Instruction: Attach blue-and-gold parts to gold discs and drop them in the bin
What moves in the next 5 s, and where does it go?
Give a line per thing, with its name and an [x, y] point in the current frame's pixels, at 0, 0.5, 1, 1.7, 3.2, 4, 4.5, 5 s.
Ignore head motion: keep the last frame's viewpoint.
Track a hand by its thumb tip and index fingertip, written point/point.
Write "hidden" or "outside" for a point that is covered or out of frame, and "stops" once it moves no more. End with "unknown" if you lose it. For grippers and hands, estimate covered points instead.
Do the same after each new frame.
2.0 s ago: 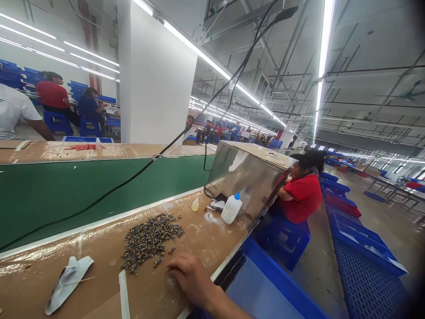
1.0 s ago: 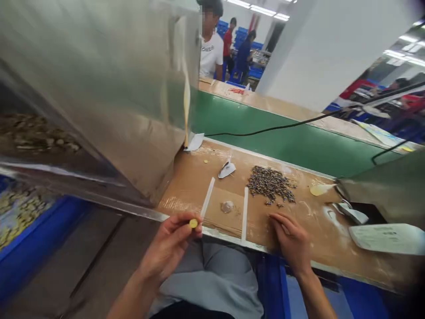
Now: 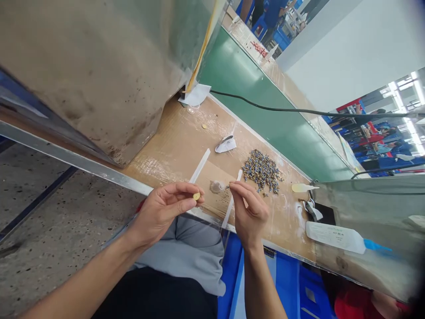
gold disc: [197, 196] [195, 195] [195, 196] [196, 197] [216, 212] [217, 213] [221, 215] [222, 216]
small blue-and-gold part: [228, 187] [224, 186] [223, 186] [229, 186] [223, 213] [223, 215] [224, 218] [223, 222]
left hand: [198, 201]/[198, 193] [198, 199]/[198, 192] [197, 201]/[198, 193] [198, 201]/[199, 193] [219, 217]/[217, 206] [219, 220]/[216, 207] [224, 220]/[224, 216] [222, 220]/[217, 204]
right hand: [236, 190]/[229, 188] [233, 189]/[226, 186] [233, 190]/[224, 187] [237, 188]/[232, 186] [230, 216]/[229, 215] [231, 220]/[228, 219] [228, 231]/[228, 228] [225, 235]/[226, 234]

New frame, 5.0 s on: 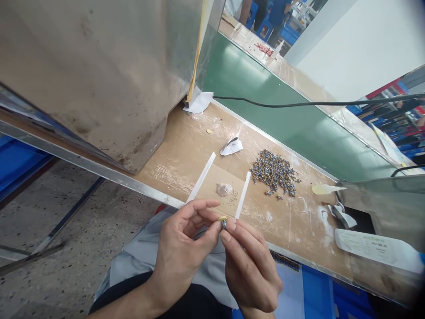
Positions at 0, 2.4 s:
right hand: [227, 239]/[225, 237] [305, 263]/[309, 266]

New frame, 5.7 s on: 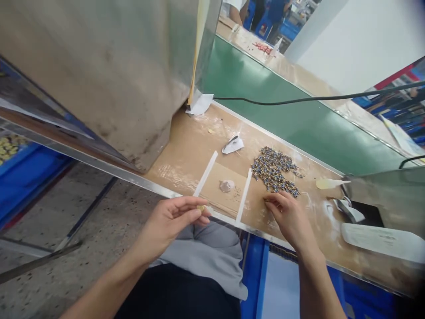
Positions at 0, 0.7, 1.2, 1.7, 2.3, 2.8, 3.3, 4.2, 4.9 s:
gold disc: [207, 208] hidden hidden [215, 211] [211, 201] [209, 198] [209, 199] [209, 198] [213, 204]
small blue-and-gold part: hidden hidden hidden hidden [251, 198] [232, 183] [229, 183] [232, 185] [230, 200]
right hand: [268, 200]/[263, 200] [249, 157]/[270, 122] [282, 205]/[271, 199] [265, 204]/[256, 204] [256, 200]/[254, 197] [242, 185]/[235, 182] [238, 183]/[230, 183] [240, 186]/[234, 183] [238, 202]/[235, 199]

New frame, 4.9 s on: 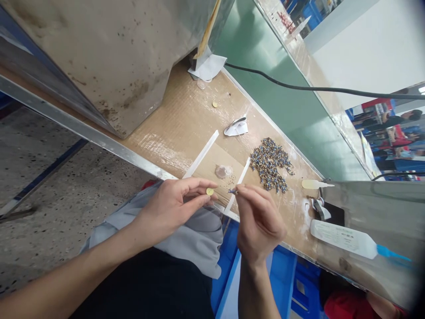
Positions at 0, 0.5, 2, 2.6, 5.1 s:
gold disc: [210, 191] [215, 195] [214, 201] [216, 199] hidden
small blue-and-gold part: [232, 191] [221, 195] [215, 204] [218, 206] hidden
left hand: [216, 196]/[218, 188] [220, 200]/[227, 192] [209, 208]/[224, 202] [211, 203]/[222, 196] unknown
right hand: [241, 193]/[239, 190] [229, 200]/[227, 197] [222, 216]/[220, 212] [227, 213]/[228, 205] [235, 232]/[234, 233]

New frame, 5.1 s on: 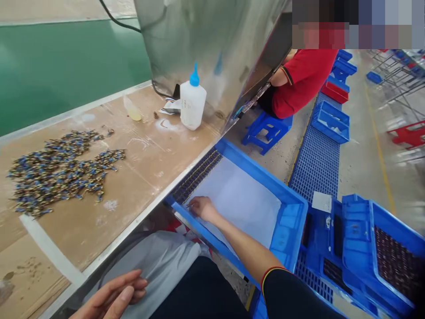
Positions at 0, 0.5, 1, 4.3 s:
right hand: [186, 208]/[189, 206] [185, 207]/[188, 207] [188, 201]/[191, 208] [59, 255]/[59, 255]

